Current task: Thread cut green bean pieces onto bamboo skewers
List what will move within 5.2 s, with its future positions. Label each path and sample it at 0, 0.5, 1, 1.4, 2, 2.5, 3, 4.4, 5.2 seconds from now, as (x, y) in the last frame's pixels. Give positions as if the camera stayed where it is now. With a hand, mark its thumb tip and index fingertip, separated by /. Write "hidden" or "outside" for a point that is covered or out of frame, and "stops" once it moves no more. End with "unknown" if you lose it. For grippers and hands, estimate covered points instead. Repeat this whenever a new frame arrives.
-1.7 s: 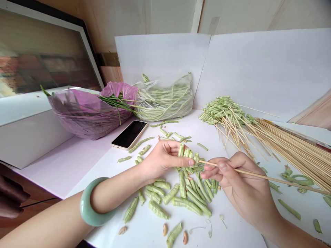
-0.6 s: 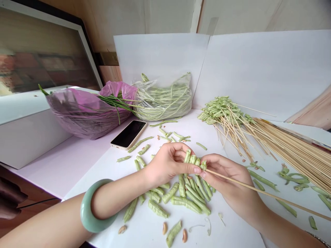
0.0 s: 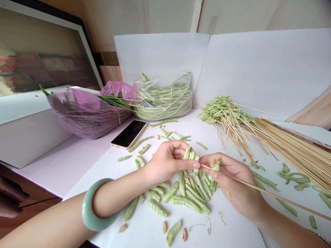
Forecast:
bamboo skewer: (261, 190) (258, 169) (254, 171) (252, 162) (249, 164) (249, 158) (246, 159) (252, 154) (252, 155)
handful of cut green bean pieces: (193, 158) (188, 153) (182, 153) (189, 149) (190, 152) (197, 144) (195, 147) (204, 143) (204, 143)
left hand: (210, 172)/(193, 157) (202, 158)/(187, 152) (200, 166)/(185, 147) (188, 143)/(181, 142) (193, 154)/(183, 139) (186, 144)/(182, 141) (190, 149)/(186, 146) (183, 137)/(180, 137) (183, 138)/(179, 138)
right hand: (209, 168)/(208, 171) (221, 156)/(214, 154) (218, 157)/(221, 169) (224, 151)/(228, 162) (216, 152)/(220, 163) (226, 147)/(230, 156) (224, 149)/(228, 156) (235, 144)/(240, 153) (236, 144)/(239, 154)

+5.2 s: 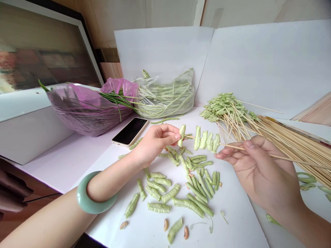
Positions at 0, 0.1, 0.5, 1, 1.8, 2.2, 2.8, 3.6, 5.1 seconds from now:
bamboo skewer: (259, 153) (258, 153) (255, 155) (251, 160) (252, 158) (248, 162) (251, 160) (251, 167) (251, 154)
handful of cut green bean pieces: (207, 141) (207, 141) (202, 144) (199, 147) (197, 146) (194, 150) (197, 147) (194, 155) (212, 148)
cut green bean piece: (182, 136) (181, 136) (184, 140) (185, 144) (184, 141) (181, 145) (184, 142) (184, 150) (201, 146)
left hand: (185, 135)/(181, 136) (185, 135)/(181, 136) (188, 142)/(183, 140) (191, 145)/(184, 144) (194, 149)/(189, 142) (199, 159)/(192, 151) (192, 148)/(185, 141) (193, 159)/(187, 150) (174, 210)/(165, 191)
right hand: (242, 142)/(244, 152) (241, 141)/(243, 151) (235, 144)/(239, 155) (230, 149)/(236, 161) (227, 146)/(232, 157) (221, 151)/(229, 163) (224, 148)/(230, 160) (220, 157)/(225, 169) (230, 143)/(242, 159)

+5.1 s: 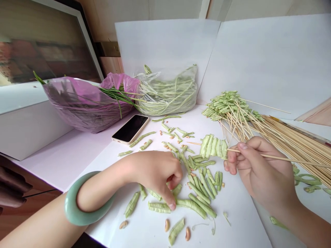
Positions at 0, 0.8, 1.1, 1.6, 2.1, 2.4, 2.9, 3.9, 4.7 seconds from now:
bamboo skewer: (259, 155) (263, 157) (263, 158) (261, 158) (261, 162) (262, 163) (257, 158) stops
cut green bean piece: (175, 191) (184, 135) (184, 137) (185, 140) (185, 143) stops
left hand: (175, 210)/(166, 191) (186, 138)/(182, 141) (190, 141)/(183, 143) (193, 144)/(185, 143) (194, 149)/(188, 149) (192, 148)/(186, 148) (189, 148)/(184, 147) stops
right hand: (236, 143)/(248, 160) (250, 144)/(259, 162) (247, 144)/(256, 162) (249, 146)/(259, 165) (245, 151)/(254, 169) (243, 152)/(250, 168) (233, 146)/(241, 161) (239, 150)/(246, 164) (238, 154)/(248, 166)

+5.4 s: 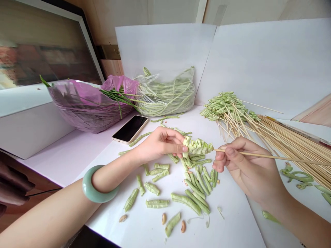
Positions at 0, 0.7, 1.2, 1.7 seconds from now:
bamboo skewer: (248, 154) (247, 147) (246, 138) (221, 132)
handful of cut green bean pieces: (203, 147) (202, 141) (188, 139) (179, 132)
cut green bean piece: (192, 146) (191, 139) (179, 139) (169, 131)
cut green bean piece: (186, 145) (185, 138) (173, 139) (165, 130)
left hand: (190, 151)/(186, 147) (190, 144)/(184, 138) (187, 139)/(183, 137) (177, 126)/(175, 130)
right hand: (227, 149)/(230, 157) (230, 138)/(236, 150) (241, 129)/(242, 136) (247, 136)/(249, 136)

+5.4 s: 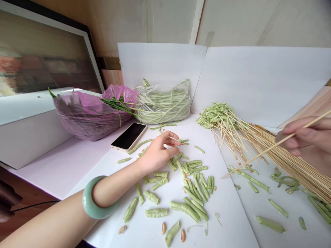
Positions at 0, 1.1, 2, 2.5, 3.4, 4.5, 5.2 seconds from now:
bamboo skewer: hidden (251, 178) (246, 188) (248, 194) (244, 195) (240, 191) (241, 192)
cut green bean piece: hidden (179, 161) (183, 156) (187, 163) (196, 177) (200, 172) (201, 172)
cut green bean piece: (155, 179) (155, 179) (155, 179) (155, 179) (151, 180) (179, 159) (181, 158)
left hand: (179, 150)/(178, 141) (179, 166)/(177, 166) (191, 161)/(183, 155) (195, 171)/(187, 162) (156, 185)/(161, 183) (182, 157)/(185, 154) (183, 161)/(185, 155)

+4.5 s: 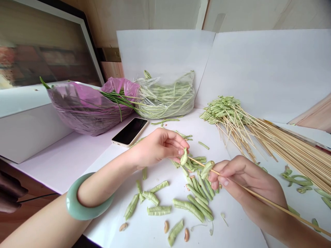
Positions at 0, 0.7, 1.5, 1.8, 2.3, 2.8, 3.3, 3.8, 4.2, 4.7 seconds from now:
bamboo skewer: (253, 193) (254, 194) (253, 193) (254, 194) (255, 197) (257, 200) (257, 190) (255, 191) (251, 195) (251, 202)
cut green bean piece: (206, 170) (207, 170) (205, 170) (206, 169) (205, 171) (199, 176) (209, 172) (210, 171) (210, 173) (205, 175)
cut green bean piece: (184, 156) (186, 155) (189, 157) (190, 156) (193, 163) (195, 172) (203, 167) (204, 166) (204, 167) (200, 169)
cut green bean piece: (159, 187) (159, 187) (159, 187) (159, 187) (159, 187) (159, 187) (159, 186) (182, 149) (186, 153) (189, 161)
left hand: (186, 154)/(190, 150) (187, 158)/(190, 151) (193, 160)/(194, 156) (197, 158)/(193, 152) (200, 164)/(195, 159) (202, 177)/(201, 171) (162, 189)/(160, 184) (186, 153)/(183, 152) (190, 163)/(186, 158) (195, 173)/(186, 164)
right hand: (222, 175)/(226, 182) (223, 176)/(227, 184) (220, 176)/(227, 185) (222, 174)/(230, 185) (220, 178)/(228, 187) (212, 180)/(216, 189) (221, 173)/(227, 181) (221, 174)/(228, 181) (225, 181)/(232, 188) (219, 182)/(224, 191)

